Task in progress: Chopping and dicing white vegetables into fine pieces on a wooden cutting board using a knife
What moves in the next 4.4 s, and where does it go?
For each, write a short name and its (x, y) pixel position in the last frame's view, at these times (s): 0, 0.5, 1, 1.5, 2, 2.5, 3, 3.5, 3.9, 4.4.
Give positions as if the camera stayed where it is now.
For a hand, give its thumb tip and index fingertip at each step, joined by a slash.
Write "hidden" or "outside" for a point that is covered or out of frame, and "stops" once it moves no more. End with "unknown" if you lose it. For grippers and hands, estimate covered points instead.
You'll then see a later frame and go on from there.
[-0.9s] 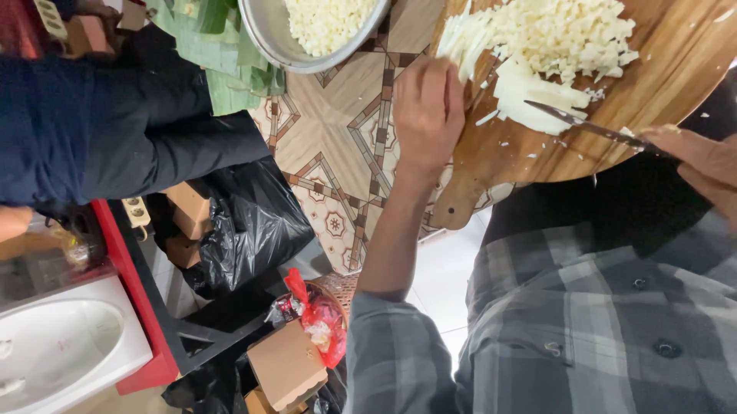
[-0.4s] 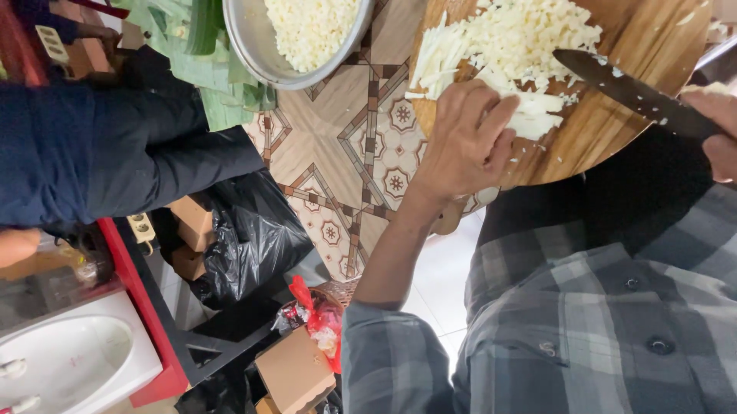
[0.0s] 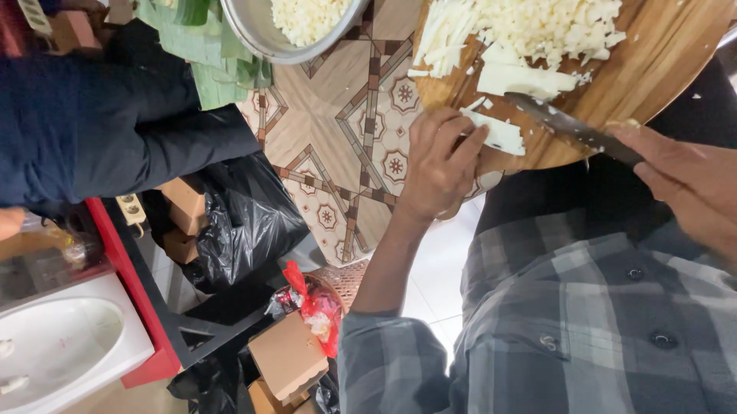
kitchen knife: (587, 136) (529, 136) (523, 142) (540, 130) (537, 133) (536, 134) (542, 128) (537, 135) (546, 146) (588, 153)
small white vegetable slice: (497, 132) (490, 130) (490, 130) (485, 131) (485, 133) (485, 132) (486, 125) (486, 116) (510, 122) (521, 124)
left hand: (476, 137)/(483, 127) (484, 140)/(469, 123) (483, 143)/(468, 127) (481, 140)/(463, 125) (476, 139)/(464, 126) (476, 138)/(464, 133) (478, 140)/(463, 136) (479, 141)/(458, 131) (469, 148)/(492, 102) (491, 140)/(501, 115)
right hand: (643, 170)/(620, 127) (604, 168)/(549, 140) (603, 165)/(540, 146) (608, 168)/(564, 124) (595, 165)/(562, 119) (594, 166)/(558, 124) (595, 161)/(564, 114) (607, 166)/(567, 126) (632, 172)/(581, 146) (644, 149)/(604, 115)

